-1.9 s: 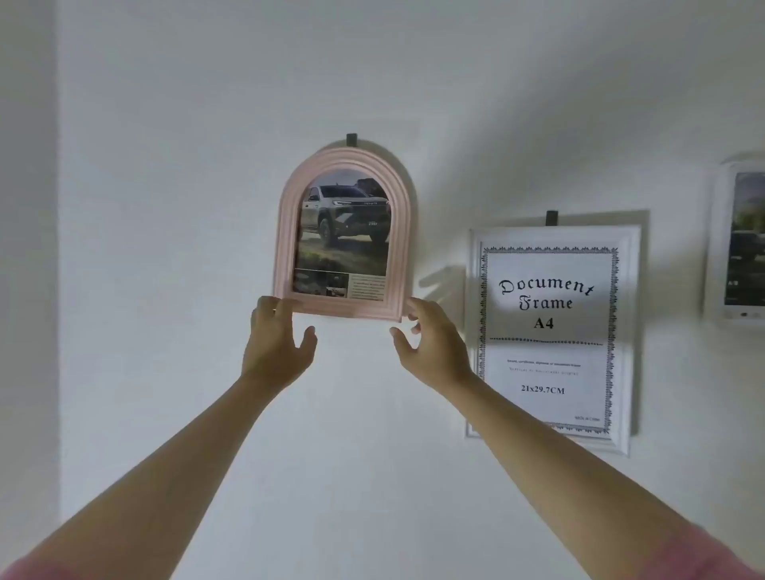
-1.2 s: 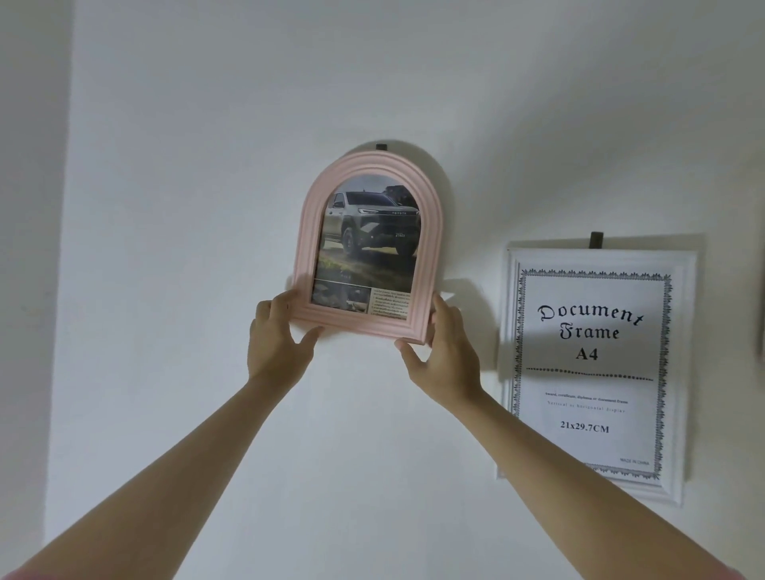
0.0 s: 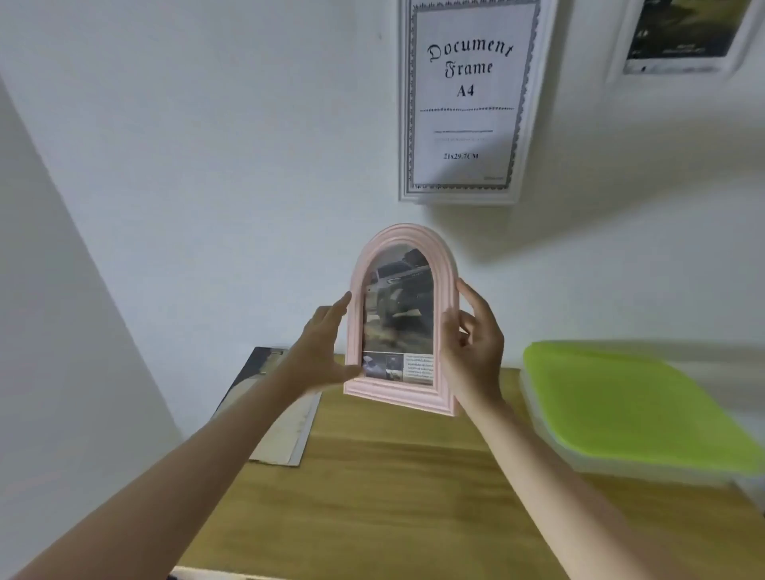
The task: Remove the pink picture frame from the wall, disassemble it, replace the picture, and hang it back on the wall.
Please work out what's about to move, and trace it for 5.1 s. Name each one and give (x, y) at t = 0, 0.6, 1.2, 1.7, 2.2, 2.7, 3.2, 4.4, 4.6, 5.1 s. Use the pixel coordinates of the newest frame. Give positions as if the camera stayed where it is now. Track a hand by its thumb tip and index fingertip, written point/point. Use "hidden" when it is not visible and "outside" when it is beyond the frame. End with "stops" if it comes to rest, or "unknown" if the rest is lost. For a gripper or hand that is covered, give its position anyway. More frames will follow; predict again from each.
pink arched picture frame: (400, 319) (445, 423) (423, 447) (414, 480) (405, 488) (406, 490) (405, 486) (409, 493) (406, 493) (381, 460)
brown arched backing board: hidden hidden (421, 445) (414, 483) (406, 492) (408, 494) (409, 495) (410, 486) (407, 485) (382, 453)
left hand: (366, 370)/(351, 294) (450, 362)/(454, 343) (363, 391)/(377, 377) (378, 510)/(362, 465) (383, 563)/(356, 469) (385, 569)/(357, 467) (385, 567)/(355, 468) (386, 567)/(356, 469) (386, 567)/(356, 470) (359, 521)/(335, 435)
right hand: (448, 312)/(455, 284) (433, 425)/(447, 384) (474, 463)/(482, 430) (457, 495)/(466, 466) (438, 510)/(459, 481) (427, 472)/(444, 444) (406, 447)/(408, 418) (424, 464)/(449, 427) (440, 534)/(468, 495) (406, 503)/(438, 465)

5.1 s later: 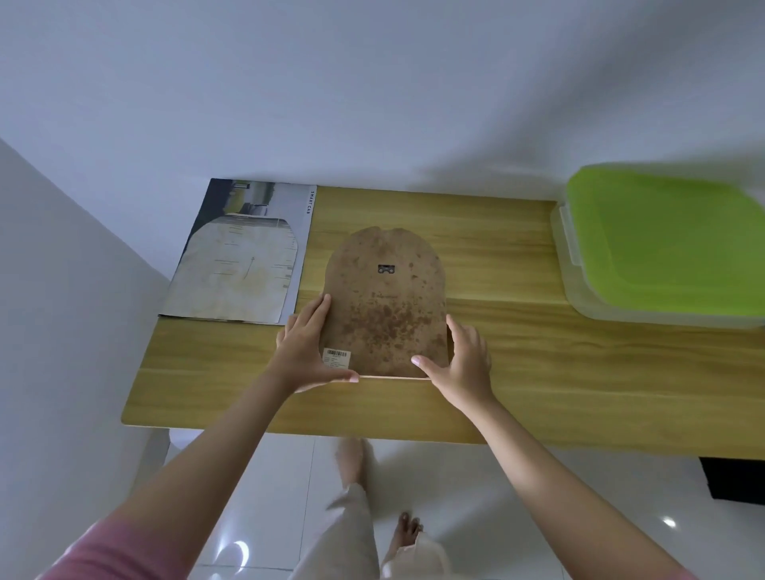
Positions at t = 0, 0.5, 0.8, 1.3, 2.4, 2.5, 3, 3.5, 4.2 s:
pink arched picture frame: (385, 315) (365, 283) stops
brown arched backing board: (385, 305) (368, 268) (399, 268) (502, 296) stops
arched white truck picture with dashboard photos on reverse: hidden hidden (372, 280) (372, 280) (372, 280) (372, 280) (372, 280) (371, 279) (369, 259)
left hand: (364, 382)/(328, 291) (343, 336)/(310, 255) (373, 332)/(340, 254) (488, 352)/(453, 302) (411, 312)/(395, 282) (380, 309)/(360, 278) (337, 311)/(321, 263) (337, 312)/(321, 263) (327, 293)/(314, 251)
right hand: (413, 356)/(449, 316) (394, 317)/(431, 275) (430, 318)/(467, 278) (537, 345)/(557, 316) (479, 302)/(483, 284) (448, 286)/(455, 268) (387, 265)/(397, 227) (387, 268)/(400, 227) (404, 215)/(405, 202)

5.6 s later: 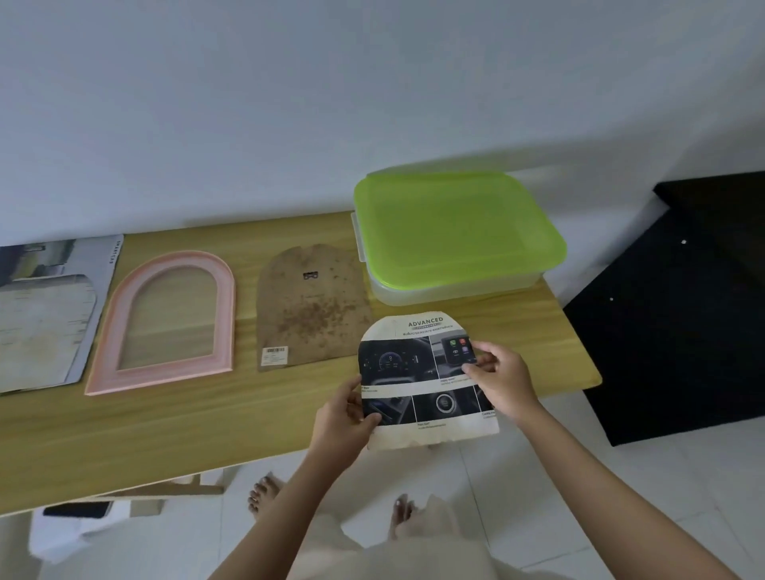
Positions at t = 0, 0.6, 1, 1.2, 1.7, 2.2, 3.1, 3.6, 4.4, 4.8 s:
arched white truck picture with dashboard photos on reverse: (424, 380) (439, 363) (442, 365) (441, 364) (464, 352) stops
arched dark truck picture with stained white reverse: (36, 334) (36, 334) (36, 334) (36, 334) (36, 334) (36, 334) (12, 335) (37, 317) (177, 322) (172, 325)
left hand: (377, 415)/(368, 376) (409, 392)/(388, 356) (409, 386)/(390, 356) (391, 376)/(368, 346) (103, 363)/(93, 345) outside outside outside (105, 363)/(103, 353) (108, 362)/(99, 351)
right hand: (466, 368)/(470, 344) (481, 348)/(487, 327) (479, 346)/(485, 323) (450, 329)/(454, 310) (180, 320)/(190, 300) (46, 291)/(65, 268) (47, 284)/(35, 259) (80, 270)/(76, 237) (203, 282)/(214, 259) (199, 285)/(217, 264)

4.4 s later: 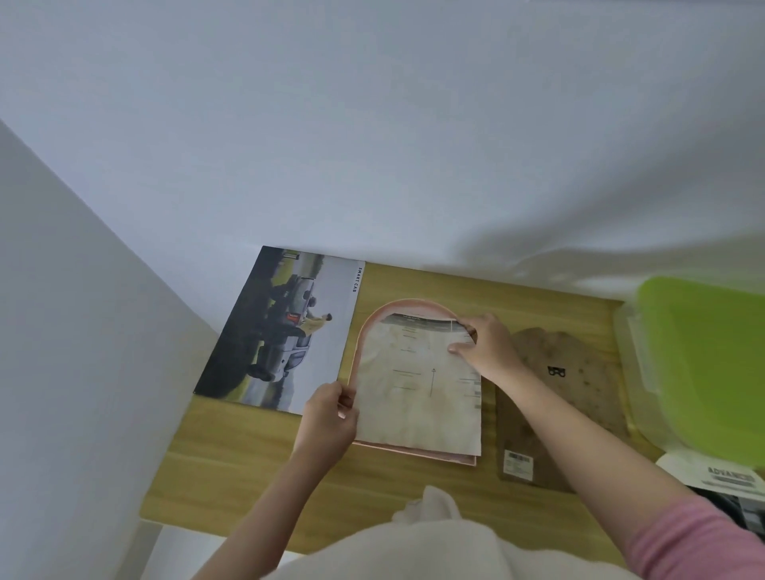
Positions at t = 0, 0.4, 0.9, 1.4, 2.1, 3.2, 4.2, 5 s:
brown arched backing board: (562, 409) (562, 409) (562, 409) (562, 409) (562, 409) (455, 391) (405, 372) (407, 370)
arched dark truck picture with stained white reverse: (418, 384) (411, 384) (412, 384) (408, 377) (389, 378) (389, 378) hidden hidden
left hand: (353, 410)/(355, 400) (353, 408)/(348, 394) (342, 404)/(346, 392) (344, 392)/(343, 379) (519, 471)/(498, 441) (413, 469)/(389, 411) (355, 428)/(345, 386) (349, 423)/(353, 371)
right hand: (446, 346)/(456, 319) (441, 346)/(455, 324) (441, 343)/(456, 322) (447, 343)/(460, 321) (603, 451)/(627, 428) (492, 434)/(525, 394) (430, 417)/(468, 386) (425, 420)/(459, 360)

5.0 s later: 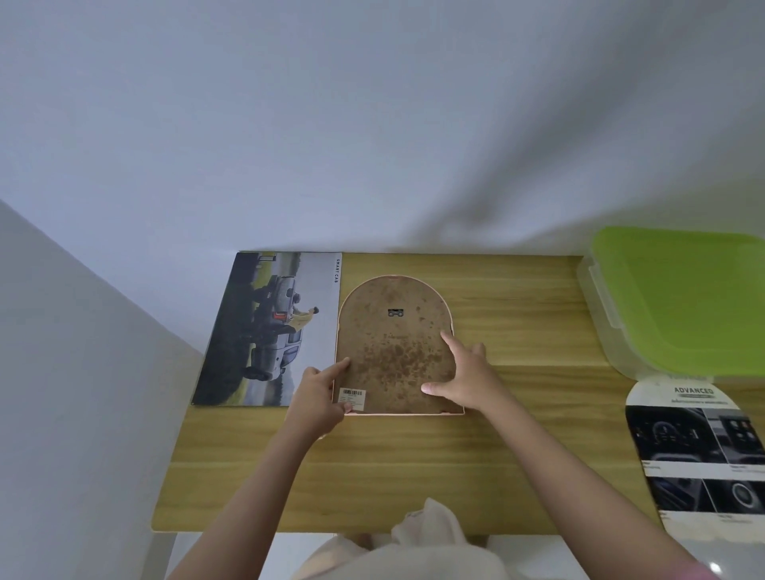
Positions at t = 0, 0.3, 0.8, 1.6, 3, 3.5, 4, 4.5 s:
pink arched picture frame: (397, 347) (397, 347) (397, 347) (396, 348) (456, 278) (471, 264) (392, 92) hidden
arched dark truck picture with stained white reverse: hidden hidden hidden hidden (454, 272) (468, 261) (388, 90) hidden
left hand: (349, 405)/(345, 356) (348, 408)/(347, 357) (346, 406)/(347, 355) (347, 406)/(338, 360) (491, 377)/(477, 309) (389, 298)/(384, 262) (289, 170)/(271, 105) unknown
right hand: (420, 389)/(444, 330) (412, 342)/(430, 289) (412, 339)/(432, 297) (420, 370)/(441, 331) (477, 278)/(508, 218) (556, 267)/(556, 223) (513, 103)/(522, 19) unknown

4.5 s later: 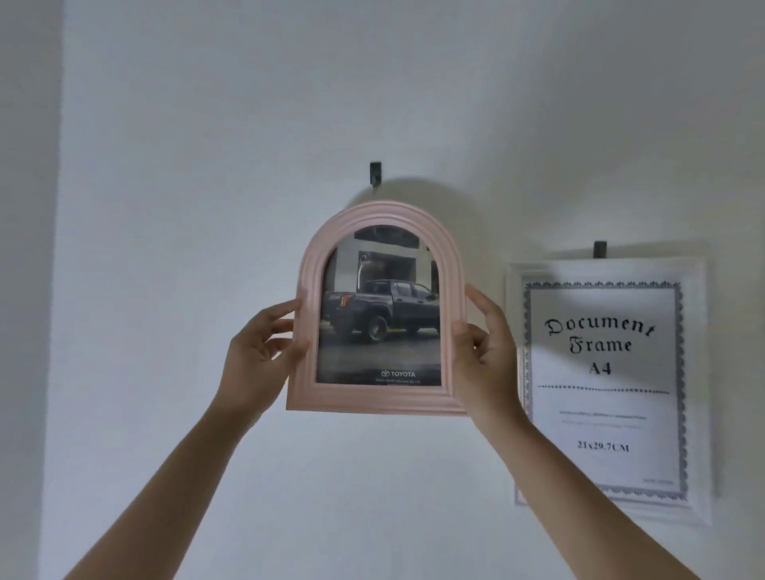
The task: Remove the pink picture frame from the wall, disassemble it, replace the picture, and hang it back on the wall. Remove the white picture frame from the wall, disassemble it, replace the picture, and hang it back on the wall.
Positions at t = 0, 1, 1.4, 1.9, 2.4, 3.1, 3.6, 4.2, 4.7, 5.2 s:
pink arched picture frame: (380, 310) (367, 273) (368, 272) (369, 267) (369, 267) (369, 267) (369, 267) hidden hidden hidden
arched dark truck picture with stained white reverse: (380, 307) (366, 273) (367, 272) (368, 268) (368, 268) (368, 268) (368, 268) hidden hidden hidden
white A4 document frame: (607, 387) (607, 387) (607, 387) (607, 387) (607, 387) (611, 371) (655, 540) outside outside outside
left hand: (308, 338)/(304, 302) (302, 319)/(298, 274) (308, 329)/(297, 283) (367, 348)/(352, 308) (523, 439)/(504, 395) (529, 438)/(530, 384) outside/(524, 558) outside outside outside
right hand: (458, 321)/(463, 287) (433, 305)/(439, 275) (431, 318)/(441, 291) (489, 349)/(510, 306) (697, 428)/(732, 385) (688, 436)/(714, 384) outside outside outside outside

